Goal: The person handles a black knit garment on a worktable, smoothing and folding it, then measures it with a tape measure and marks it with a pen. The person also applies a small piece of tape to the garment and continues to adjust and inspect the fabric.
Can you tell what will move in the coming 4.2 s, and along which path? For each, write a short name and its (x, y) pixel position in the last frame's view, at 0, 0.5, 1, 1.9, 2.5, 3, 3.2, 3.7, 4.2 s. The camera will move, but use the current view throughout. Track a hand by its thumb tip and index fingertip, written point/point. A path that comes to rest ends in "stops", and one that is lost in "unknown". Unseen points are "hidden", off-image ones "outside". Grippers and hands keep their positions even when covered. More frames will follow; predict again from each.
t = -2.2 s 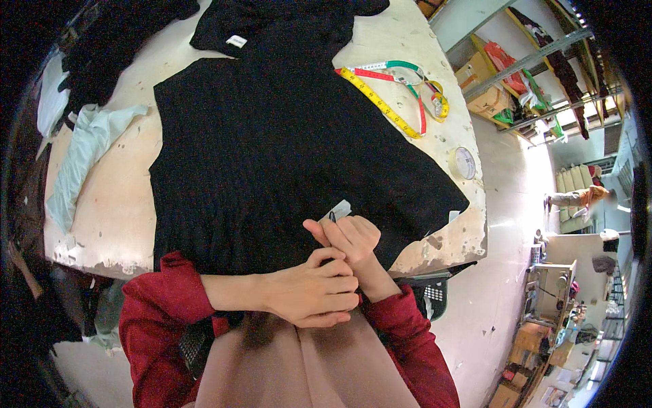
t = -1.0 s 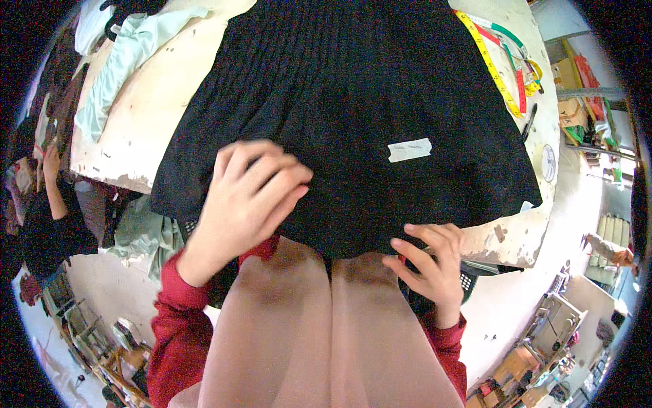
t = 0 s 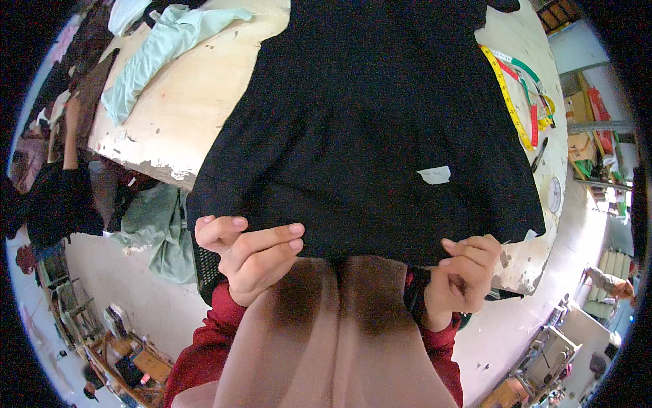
black knit sleeveless garment: (372, 122) (361, 122) (362, 122) (363, 94) (303, 89) (363, 89) (377, 146) (397, 148) (391, 153)
left hand: (296, 244)/(297, 244) (290, 231)/(285, 232) (292, 239)/(291, 244) (428, 129)/(445, 125) (302, 24)/(302, 11) (279, 59)/(287, 55) (245, 97)/(276, 87) (255, 130)/(279, 127) (247, 95)/(264, 86)
right hand: (428, 256)/(439, 262) (452, 249)/(464, 251) (457, 257)/(473, 258) (321, 211)/(339, 159) (281, 226)/(275, 203) (500, 115)/(497, 104) (517, 180)/(511, 159) (441, 247)/(444, 235) (441, 244)/(440, 232)

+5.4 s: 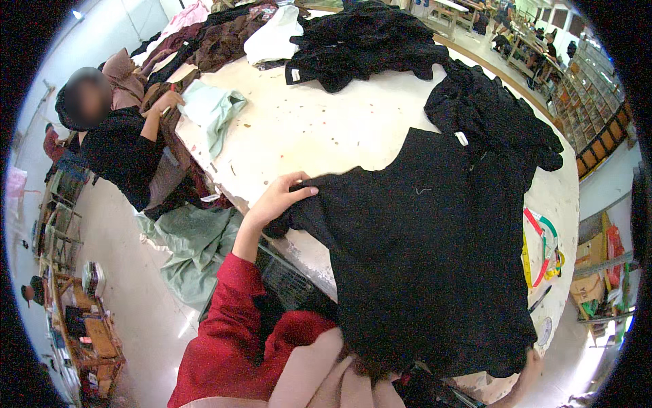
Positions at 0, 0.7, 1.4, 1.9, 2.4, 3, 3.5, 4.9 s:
black knit sleeveless garment: (428, 255) (403, 284) (416, 293) (432, 300) (418, 296) (418, 291) (414, 290) (436, 305)
left hand: (312, 191)/(307, 193) (311, 233)/(304, 232) (319, 235)/(316, 237) (348, 275)/(349, 272) (344, 277)/(343, 273) (383, 279)/(378, 239) (368, 262)/(368, 225) (483, 313)/(487, 310)
right hand: (530, 348)/(525, 350) (498, 347)/(501, 349) (497, 348)/(497, 352) (397, 232)/(395, 224) (384, 239)/(383, 235) (396, 212)/(403, 186) (396, 208)/(419, 178) (479, 341)/(485, 347)

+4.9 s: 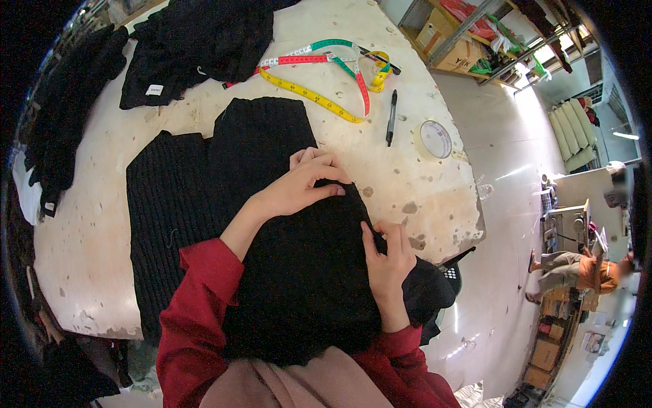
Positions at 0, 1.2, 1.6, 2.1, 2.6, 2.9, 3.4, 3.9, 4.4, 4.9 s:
black knit sleeveless garment: (275, 245) (279, 237) (263, 221) (257, 224) (248, 216) (244, 222) (233, 228) (224, 229) (254, 221) (237, 237)
left hand: (338, 197)/(340, 189) (284, 99)/(276, 96) (263, 101)/(262, 93) (240, 83)/(260, 70) (218, 96)/(222, 81) (210, 112)/(209, 88) (210, 117)/(197, 95) (189, 117)/(159, 52) (170, 54)/(168, 54) (191, 126)/(194, 122)
right hand: (365, 224)/(378, 227) (311, 92)/(319, 93) (315, 74)/(311, 83) (296, 78)/(299, 63) (310, 89)/(310, 54) (307, 98)/(304, 74) (321, 99)/(319, 78) (330, 93)/(327, 66) (316, 81)/(320, 70) (203, 115)/(210, 109)

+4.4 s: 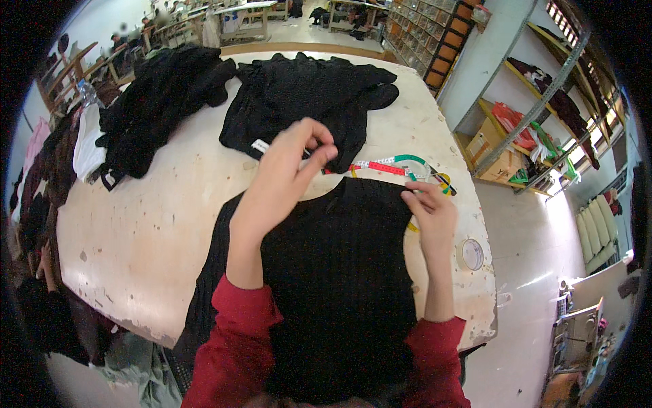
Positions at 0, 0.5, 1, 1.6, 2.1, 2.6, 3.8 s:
black knit sleeveless garment: (326, 291) (298, 298) (300, 298) (301, 295) (301, 297) (294, 297) (273, 301)
left hand: (323, 149)/(317, 144) (287, 195)/(288, 192) (286, 212)/(291, 200) (303, 210)/(299, 198) (287, 193)/(286, 179) (238, 195)/(237, 198) (227, 232)/(211, 217)
right hand: (401, 199)/(404, 190) (302, 191)/(307, 188) (316, 219)/(312, 209) (314, 203)/(309, 192) (320, 207)/(321, 207) (301, 209)/(305, 208) (303, 220)/(295, 213)

